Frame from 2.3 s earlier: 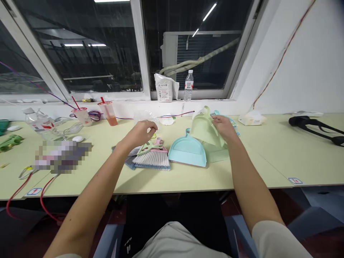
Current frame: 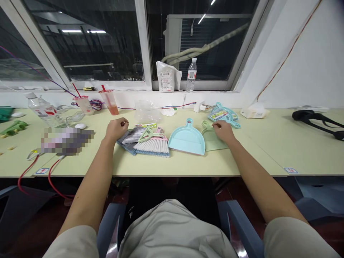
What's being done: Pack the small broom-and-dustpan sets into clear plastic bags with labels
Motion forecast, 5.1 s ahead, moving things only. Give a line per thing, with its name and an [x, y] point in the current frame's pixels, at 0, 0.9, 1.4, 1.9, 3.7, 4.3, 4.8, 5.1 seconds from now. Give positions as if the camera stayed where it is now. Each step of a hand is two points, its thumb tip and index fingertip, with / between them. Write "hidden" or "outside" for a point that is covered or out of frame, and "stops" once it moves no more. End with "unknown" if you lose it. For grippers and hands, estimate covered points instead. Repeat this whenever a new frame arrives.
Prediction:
light green dustpan: [214, 138] [214, 138] [214, 138] [214, 138] [212, 137] [222, 122] [181, 125] [185, 138]
green hand broom with grey bristles: [142, 135] [142, 135] [147, 134] [145, 134] [139, 128] [138, 126] [154, 128] [177, 132]
left hand: [126, 124]/[129, 124] [134, 125]/[137, 125] [151, 134]/[155, 134] [148, 134]/[153, 135] [144, 121]/[148, 119] [139, 121]/[138, 117] [152, 120]/[152, 117] [177, 117]/[178, 115]

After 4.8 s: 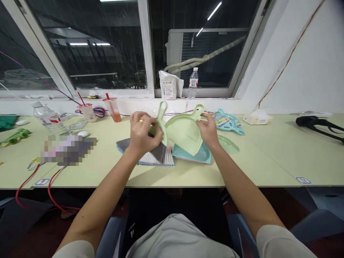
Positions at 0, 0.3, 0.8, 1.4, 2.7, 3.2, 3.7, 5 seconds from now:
light green dustpan: [185, 133] [190, 146] [189, 144] [179, 147] [186, 132] stops
green hand broom with grey bristles: [159, 136] [182, 141] [183, 144] [177, 147] [184, 131] stops
yellow-green paper label: [152, 134] [152, 134] [152, 134] [152, 134] [139, 133] [135, 118] [181, 131] [179, 135]
left hand: [157, 128]/[157, 126] [182, 125]/[183, 123] [184, 127]/[184, 125] [181, 133]/[176, 135] [143, 137]/[140, 132] [135, 109]/[132, 109] [176, 124]/[174, 123] [174, 126]/[171, 125]
right hand: [196, 121]/[198, 116] [191, 122]/[186, 123] [186, 126]/[185, 126] [181, 131]/[184, 133] [194, 124]/[196, 125] [192, 127]/[194, 125] stops

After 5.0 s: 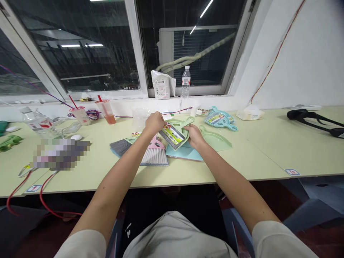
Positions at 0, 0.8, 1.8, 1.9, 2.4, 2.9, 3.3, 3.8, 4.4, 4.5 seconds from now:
light green dustpan: [178, 133] [178, 127] [142, 116] [137, 114] [134, 115] [135, 116] [141, 117] [153, 122] stops
green hand broom with grey bristles: [176, 131] [176, 126] [141, 115] [136, 113] [133, 115] [134, 115] [140, 116] [152, 121] stops
yellow-green paper label: [172, 134] [173, 126] [137, 115] [133, 113] [130, 115] [132, 116] [137, 117] [149, 121] [151, 124] [152, 123]
clear plastic bag: [140, 119] [140, 119] [140, 119] [140, 119] [144, 123] [153, 116] [164, 108] [179, 116] [176, 115] [174, 116]
left hand: [167, 125]/[164, 124] [162, 120]/[162, 124] [131, 116]/[130, 114] [126, 116]/[124, 114] [123, 118]/[122, 117] [125, 118]/[124, 117] [129, 118]/[129, 116] [141, 121]/[142, 120] [143, 124]/[144, 123] [143, 124]/[144, 123]
right hand: [184, 127]/[185, 125] [186, 122]/[188, 122] [191, 119]/[192, 115] [176, 116]/[177, 113] [154, 119]/[157, 116] unknown

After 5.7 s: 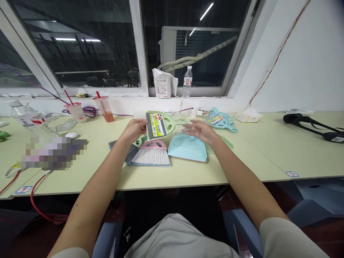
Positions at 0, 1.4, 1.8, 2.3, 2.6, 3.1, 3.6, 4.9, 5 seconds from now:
light green dustpan: [162, 125] [172, 128] [176, 122] [164, 125] [171, 139] [174, 140] [175, 139] [168, 141] [169, 140]
green hand broom with grey bristles: [161, 125] [171, 127] [175, 121] [163, 125] [171, 137] [174, 138] [175, 138] [168, 139] [169, 139]
yellow-green paper label: [157, 125] [167, 127] [171, 121] [159, 122] [168, 132] [172, 133] [173, 133] [168, 133] [169, 132]
clear plastic bag: [184, 125] [181, 129] [180, 123] [168, 127] [170, 140] [174, 141] [174, 141] [168, 141] [169, 140]
left hand: [150, 122]/[149, 124] [156, 122]/[154, 125] [146, 114]/[145, 118] [149, 121]/[147, 118] [157, 125]/[155, 122] [161, 124]/[160, 123] [161, 123]/[160, 129] [161, 127]/[151, 127] [161, 127]/[151, 127]
right hand: [191, 125]/[193, 121] [191, 124]/[191, 123] [195, 121]/[196, 120] [185, 123]/[189, 127] [191, 120]/[191, 116] [187, 127]/[187, 126] [186, 129]/[186, 125] [184, 128]/[182, 131] [185, 128]/[183, 130]

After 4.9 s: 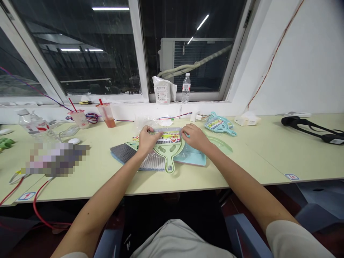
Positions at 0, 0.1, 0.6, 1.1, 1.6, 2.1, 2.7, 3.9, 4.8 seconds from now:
light green dustpan: [169, 145] [170, 145] [175, 139] [172, 132] [179, 124] [177, 119] [183, 112] hidden [184, 125]
green hand broom with grey bristles: [169, 144] [170, 143] [174, 138] [172, 131] [178, 123] [176, 119] [182, 111] hidden [183, 125]
yellow-green paper label: [169, 138] [169, 137] [172, 133] [169, 129] [174, 124] [171, 120] [179, 111] hidden [181, 126]
clear plastic bag: [169, 145] [170, 145] [174, 141] [172, 132] [179, 125] [177, 121] [183, 113] hidden [183, 125]
left hand: [162, 133]/[152, 132] [162, 132]/[152, 132] [158, 132]/[156, 130] [157, 129]/[155, 126] [159, 131]/[165, 132] [157, 132]/[165, 132] [152, 128]/[154, 118] [147, 130]/[150, 126] [145, 143]/[142, 144]
right hand: [184, 133]/[182, 135] [185, 133]/[183, 135] [189, 126]/[189, 126] [180, 143]/[184, 125] [193, 132]/[190, 114] [192, 128]/[185, 109] [195, 119]/[192, 106] unknown

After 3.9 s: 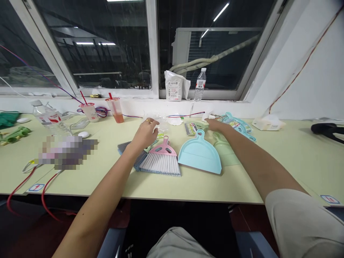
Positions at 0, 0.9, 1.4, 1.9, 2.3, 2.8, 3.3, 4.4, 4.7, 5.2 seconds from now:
light green dustpan: [226, 150] [226, 150] [226, 150] [226, 151] [225, 150] [229, 145] [217, 128] [176, 137] [176, 138] [180, 133]
green hand broom with grey bristles: [127, 148] [139, 147] [137, 139] [138, 137] [132, 128] [132, 126] [151, 114] [173, 128] [173, 128] [176, 125]
left hand: [155, 128]/[159, 124] [152, 141]/[149, 141] [150, 139]/[148, 141] [148, 135]/[147, 139] [147, 131]/[146, 134] [149, 129]/[150, 130] [162, 115]/[161, 116] [181, 130]/[173, 132] [182, 130]/[172, 129] [150, 133]/[150, 132]

